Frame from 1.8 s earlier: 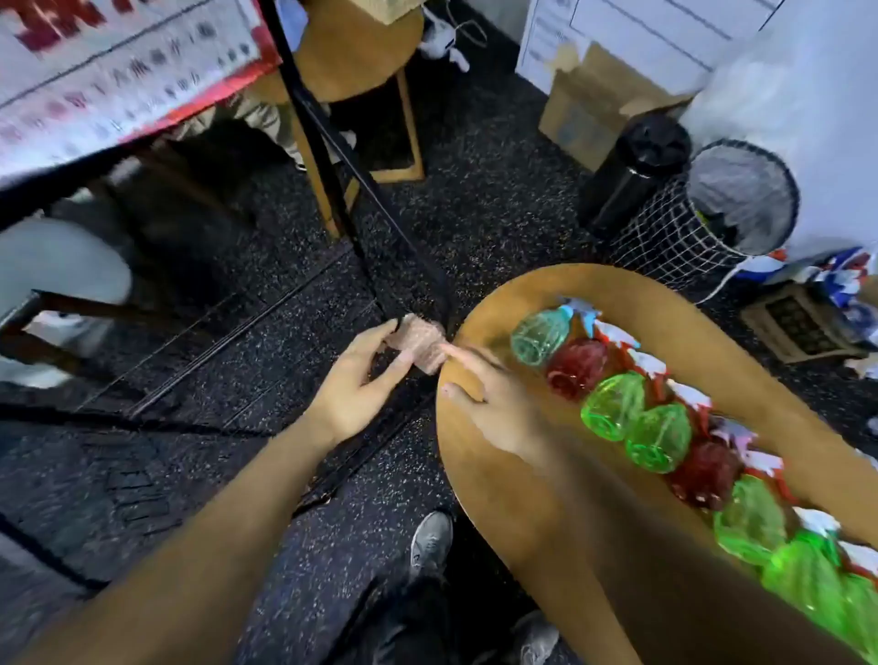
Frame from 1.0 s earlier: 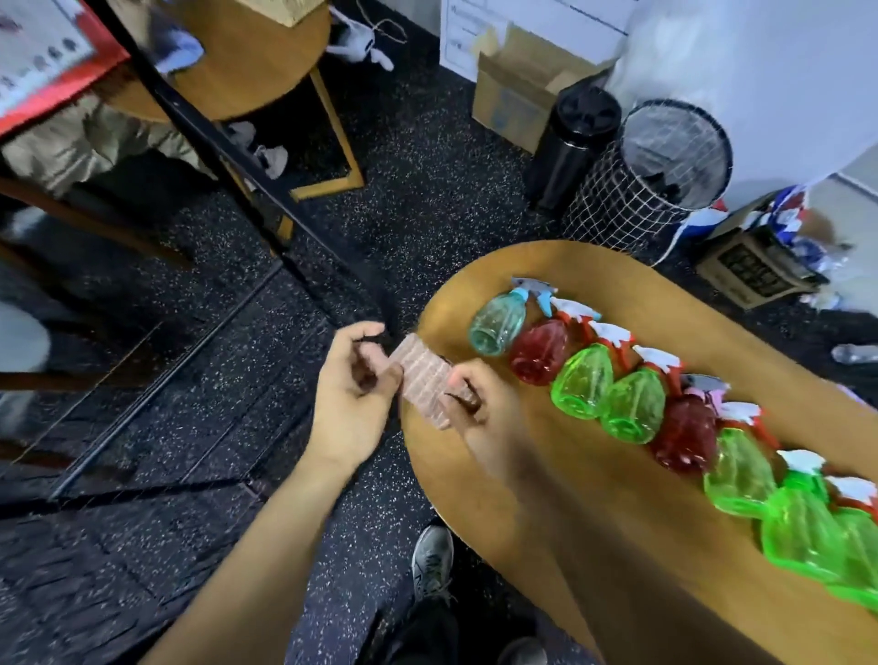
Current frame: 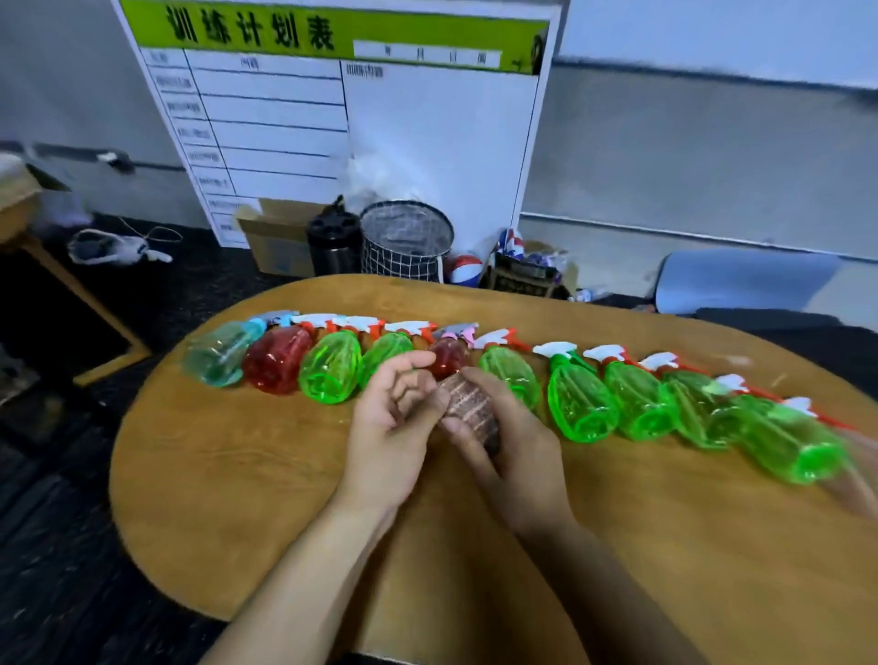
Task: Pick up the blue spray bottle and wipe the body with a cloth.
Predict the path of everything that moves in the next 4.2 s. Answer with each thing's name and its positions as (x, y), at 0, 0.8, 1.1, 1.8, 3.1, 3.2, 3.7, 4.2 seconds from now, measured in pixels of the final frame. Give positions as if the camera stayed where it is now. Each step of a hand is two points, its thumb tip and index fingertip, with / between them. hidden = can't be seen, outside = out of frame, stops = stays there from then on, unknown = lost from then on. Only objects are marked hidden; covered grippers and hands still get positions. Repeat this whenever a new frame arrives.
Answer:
teal spray bottle with blue trigger: (225, 350) (225, 350) (235, 347) (423, 414) (509, 488) (510, 496) (503, 510) (509, 510)
brown checked cloth: (468, 407) (310, 388) (323, 382) (491, 472) (503, 544) (504, 561) (496, 583) (495, 575)
left hand: (440, 398)/(435, 363) (235, 384)/(197, 330) (248, 378)/(219, 322) (415, 481)/(403, 423) (475, 493)/(487, 455) (472, 502)/(488, 464) (473, 505)/(481, 467) (479, 511)/(485, 471)
right hand: (451, 420)/(464, 372) (307, 377)/(308, 366) (320, 374)/(322, 361) (505, 424)/(483, 415) (511, 578)/(497, 526) (501, 595)/(486, 546) (488, 609)/(476, 565) (493, 607)/(485, 558)

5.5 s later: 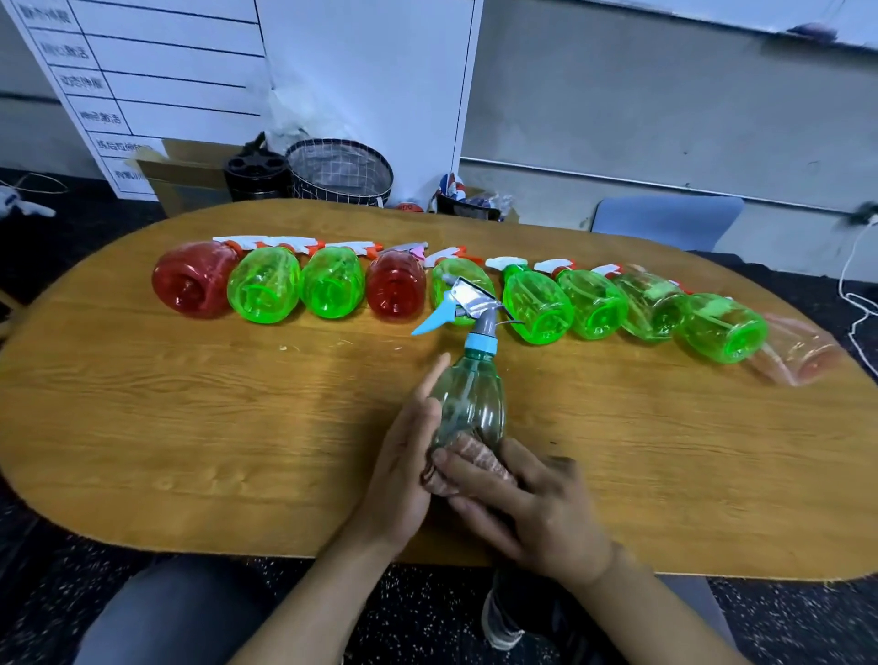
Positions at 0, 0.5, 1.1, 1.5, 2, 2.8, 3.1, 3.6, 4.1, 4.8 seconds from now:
teal spray bottle with blue trigger: (471, 402) (464, 398) (460, 396) (467, 422) (468, 410) (460, 417) (467, 398) (472, 404) (468, 414) (461, 424)
brown checked cloth: (465, 461) (465, 429) (455, 454) (480, 371) (493, 361) (484, 388) (474, 419) (464, 461) (516, 393) (491, 390)
left hand: (431, 402)/(445, 361) (429, 401)/(443, 358) (427, 400)/(440, 359) (444, 396)/(459, 359) (456, 406)/(445, 351) (431, 405)/(441, 361) stops
right hand: (458, 495)/(443, 453) (462, 458)/(454, 411) (452, 481)/(438, 438) (487, 371)/(475, 340) (509, 360)/(496, 332) (478, 410)/(468, 371) (474, 437)/(463, 396) (459, 488)/(447, 446) (539, 373)/(514, 353) (479, 419)/(472, 379)

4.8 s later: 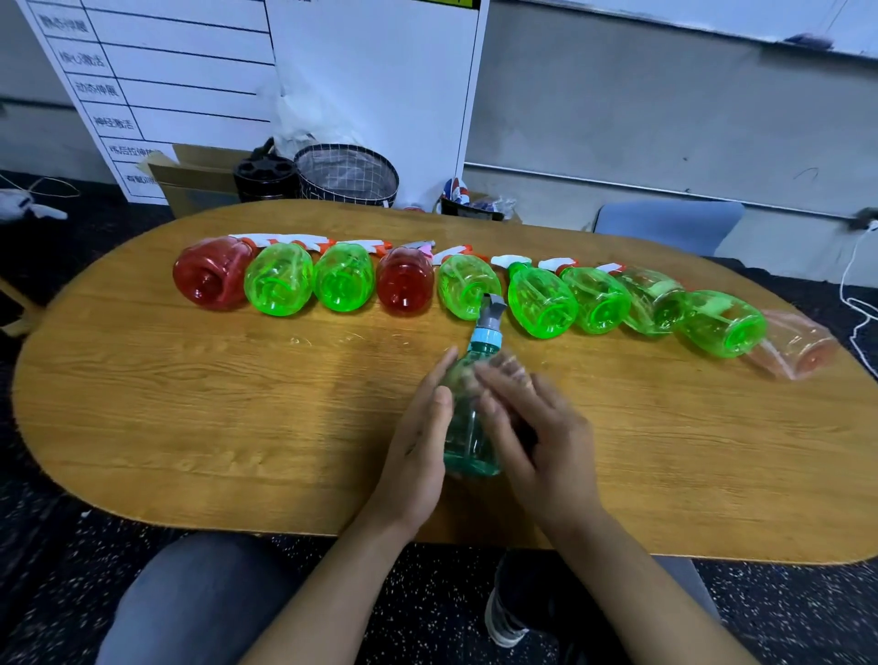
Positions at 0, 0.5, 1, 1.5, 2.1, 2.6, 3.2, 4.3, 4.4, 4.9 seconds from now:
teal spray bottle with blue trigger: (469, 409) (467, 404) (474, 411) (476, 409) (478, 403) (481, 386) (482, 384) (469, 394) (473, 393) (475, 386)
brown checked cloth: (499, 374) (502, 358) (504, 361) (493, 381) (509, 359) (479, 417) (476, 405) (512, 365) (500, 356) (463, 436)
left hand: (445, 385)/(452, 352) (440, 390)/(452, 354) (446, 392)/(460, 358) (445, 389)/(464, 357) (454, 390)/(461, 350) (442, 391)/(459, 357) (439, 389)/(459, 356) (475, 394)/(448, 341) (463, 390)/(451, 341) (446, 384)/(454, 345)
right hand: (488, 401)/(481, 364) (488, 368)/(484, 335) (495, 367)/(488, 335) (485, 406)/(478, 369) (511, 360)/(499, 333) (472, 445)/(463, 404) (470, 426)/(458, 386) (528, 340)/(511, 317) (513, 342)/(498, 318) (456, 467)/(442, 433)

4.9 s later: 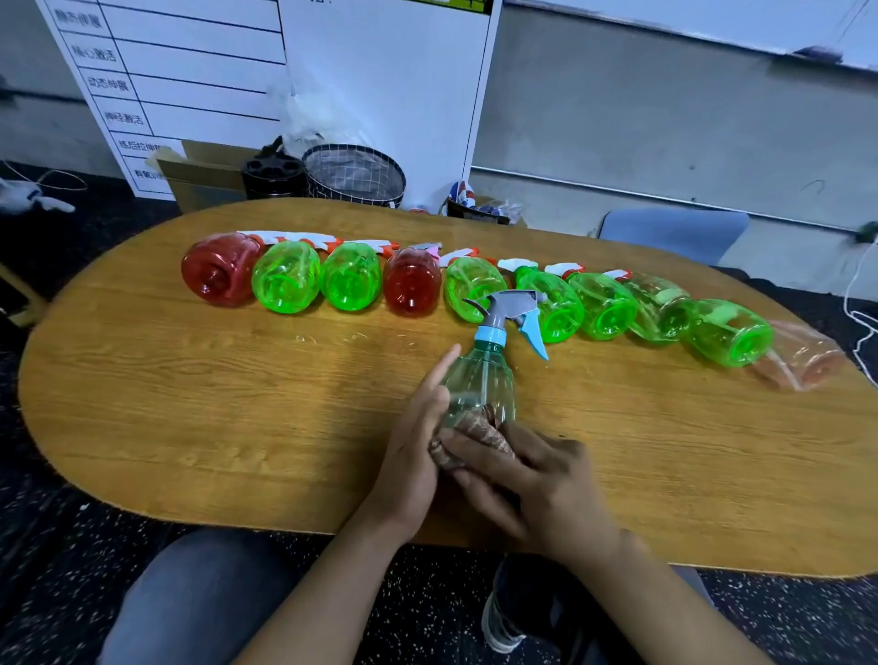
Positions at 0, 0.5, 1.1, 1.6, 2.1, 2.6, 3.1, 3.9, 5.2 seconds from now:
teal spray bottle with blue trigger: (481, 388) (481, 389) (485, 394) (483, 414) (483, 407) (485, 415) (488, 388) (484, 411) (486, 412)
brown checked cloth: (469, 437) (468, 440) (470, 439) (515, 361) (513, 353) (506, 370) (484, 411) (511, 361) (513, 379)
left hand: (453, 385)/(462, 347) (447, 387)/(460, 351) (448, 392)/(465, 358) (467, 386)/(477, 361) (463, 393)/(464, 354) (457, 393)/(473, 360) stops
right hand: (462, 469)/(448, 434) (463, 463)/(452, 427) (465, 464)/(452, 427) (511, 368)/(496, 344) (512, 358)/(499, 336) (507, 387)/(493, 355) (483, 431)/(473, 392) (513, 366)/(495, 342) (511, 403)/(499, 362)

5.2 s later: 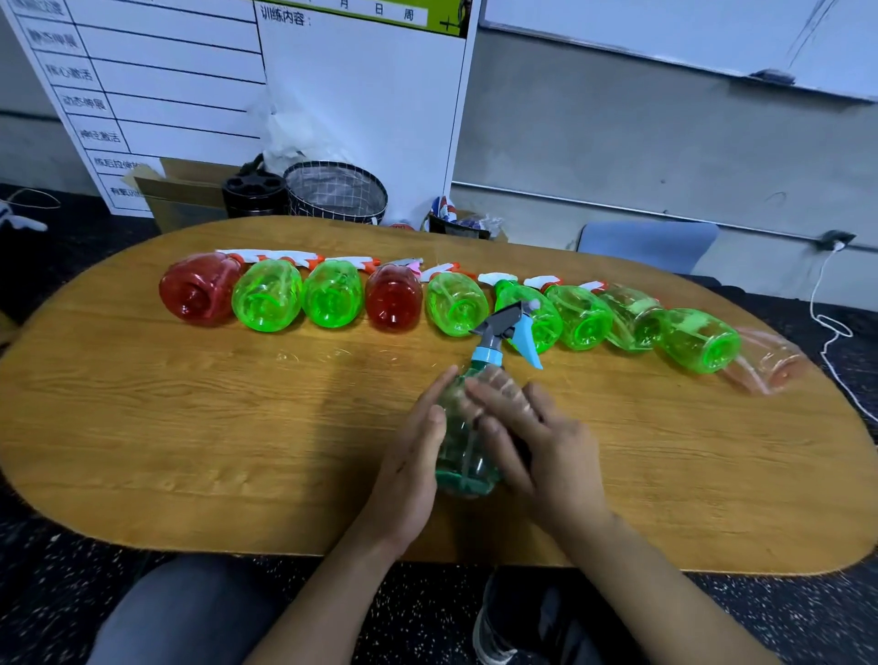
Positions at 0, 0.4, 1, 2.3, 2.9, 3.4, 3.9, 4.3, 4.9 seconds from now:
teal spray bottle with blue trigger: (468, 425) (464, 407) (471, 405) (470, 403) (467, 403) (467, 406) (465, 412) (461, 425) (464, 429)
brown checked cloth: (492, 392) (463, 463) (469, 454) (470, 447) (471, 432) (465, 461) (518, 373) (496, 369) (505, 376)
left hand: (442, 408)/(454, 373) (434, 405)/(446, 366) (435, 409)/(452, 374) (451, 400)/(451, 368) (441, 399)/(452, 370) (434, 405)/(447, 372) (479, 418)/(449, 363) (438, 411)/(450, 369) (434, 410)/(452, 376)
right hand: (491, 417)/(479, 376) (456, 497)/(436, 459) (466, 480)/(446, 441) (456, 476)/(442, 434) (461, 455)/(443, 416) (450, 485)/(430, 451) (514, 358)/(499, 335) (475, 379)/(467, 352) (484, 389)/(476, 359)

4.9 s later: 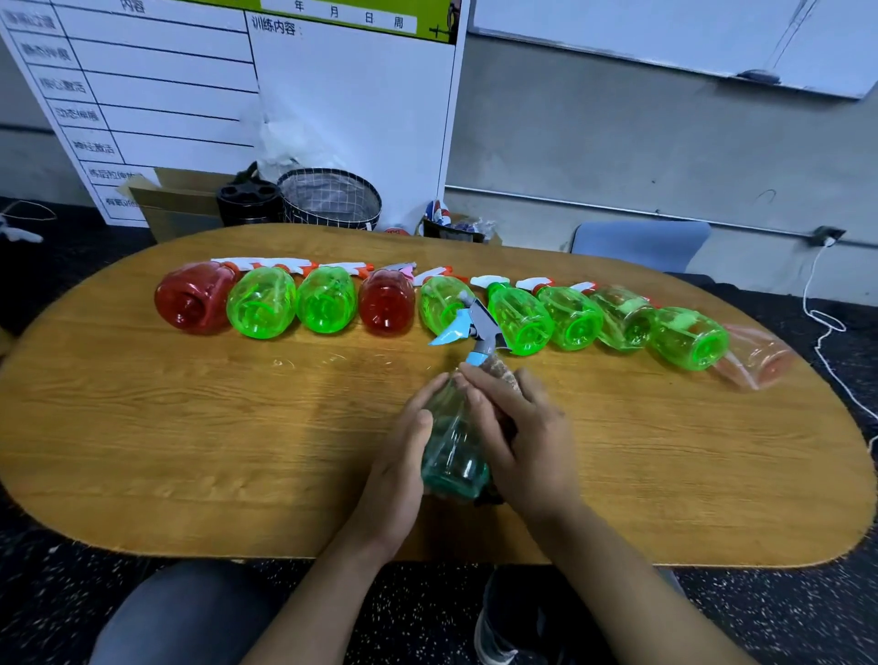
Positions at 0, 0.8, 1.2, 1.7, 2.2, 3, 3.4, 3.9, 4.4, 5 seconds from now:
teal spray bottle with blue trigger: (457, 431) (463, 412) (463, 433) (460, 420) (465, 425) (462, 435) (469, 419) (467, 424) (463, 405) (462, 405)
brown checked cloth: (495, 377) (456, 473) (493, 374) (499, 363) (476, 404) (490, 377) (474, 420) (518, 399) (465, 436) (464, 433)
left hand: (428, 412)/(445, 379) (427, 409)/(444, 378) (449, 405)/(453, 380) (433, 411)/(442, 365) (433, 414)/(451, 378) (431, 416)/(448, 379) (435, 412)/(452, 383) (462, 423)/(452, 371) (432, 416)/(450, 380) (430, 411)/(447, 378)
right hand: (475, 390)/(467, 361) (436, 494)/(420, 462) (478, 380)/(466, 358) (486, 363)/(473, 344) (462, 415)/(449, 388) (472, 381)/(464, 356) (460, 439)/(448, 406) (523, 354)/(507, 336) (448, 461)/(435, 428) (442, 461)/(430, 427)

